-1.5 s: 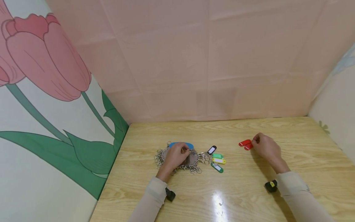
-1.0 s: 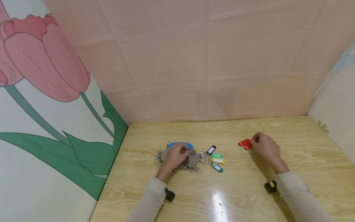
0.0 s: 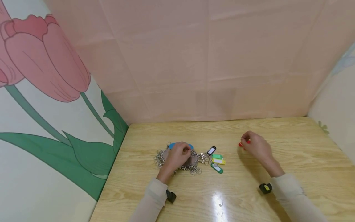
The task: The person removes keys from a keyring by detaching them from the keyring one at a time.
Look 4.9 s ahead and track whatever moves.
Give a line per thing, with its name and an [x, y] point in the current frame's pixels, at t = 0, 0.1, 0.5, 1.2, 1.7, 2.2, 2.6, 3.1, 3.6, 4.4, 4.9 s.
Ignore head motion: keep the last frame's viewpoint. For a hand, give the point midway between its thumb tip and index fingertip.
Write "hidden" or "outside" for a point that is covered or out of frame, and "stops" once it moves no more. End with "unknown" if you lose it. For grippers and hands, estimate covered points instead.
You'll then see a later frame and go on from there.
left hand: [198, 150] [199, 150] [201, 150] [205, 149] [208, 149] [210, 149] [211, 150] [210, 151] [211, 153] stops
right hand: [249, 140] [248, 140] [244, 140] [238, 141] [234, 142] [225, 145] [219, 149] [215, 152] [213, 154] [214, 151] [214, 150]

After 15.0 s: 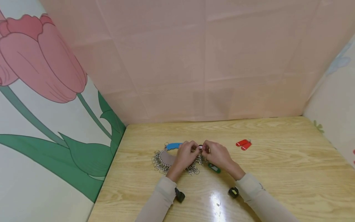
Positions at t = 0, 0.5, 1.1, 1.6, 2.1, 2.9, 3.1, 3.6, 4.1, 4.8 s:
key with black tag: [201, 147] [200, 147] [201, 148] [200, 148] [201, 149] [204, 149] [206, 148] [208, 147] [213, 145] [220, 144]
left hand: [206, 148] [207, 149] [206, 149] [205, 148] [205, 149] [202, 149] [201, 149] [199, 149] [197, 149] [196, 151]
right hand: [210, 152] [209, 152] [210, 152] [209, 152] [211, 150] [213, 147] [214, 147] [217, 145] [222, 143] [229, 141]

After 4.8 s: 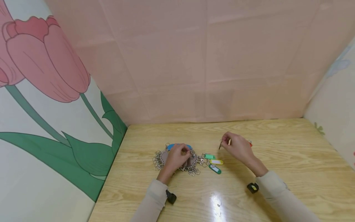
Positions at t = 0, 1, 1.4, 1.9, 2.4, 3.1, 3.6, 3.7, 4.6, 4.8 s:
key with black tag: [220, 145] [228, 144] [231, 145] [233, 145] [236, 145] [237, 145] [233, 143] stops
right hand: [230, 142] [238, 141] [241, 142] [245, 142] [249, 141] [252, 144] [252, 144] [252, 144] [241, 144] [239, 144]

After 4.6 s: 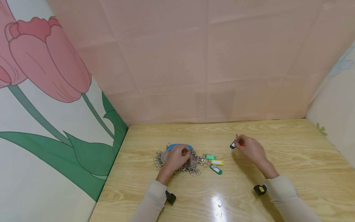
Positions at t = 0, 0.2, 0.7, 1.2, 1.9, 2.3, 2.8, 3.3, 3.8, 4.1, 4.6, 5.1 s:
left hand: [197, 153] [198, 152] [202, 152] [207, 152] [210, 154] [211, 155] [213, 156] [211, 155] stops
right hand: [242, 144] [240, 144] [233, 146] [224, 150] [218, 155] [216, 156] [217, 157] [217, 157] [216, 156] stops

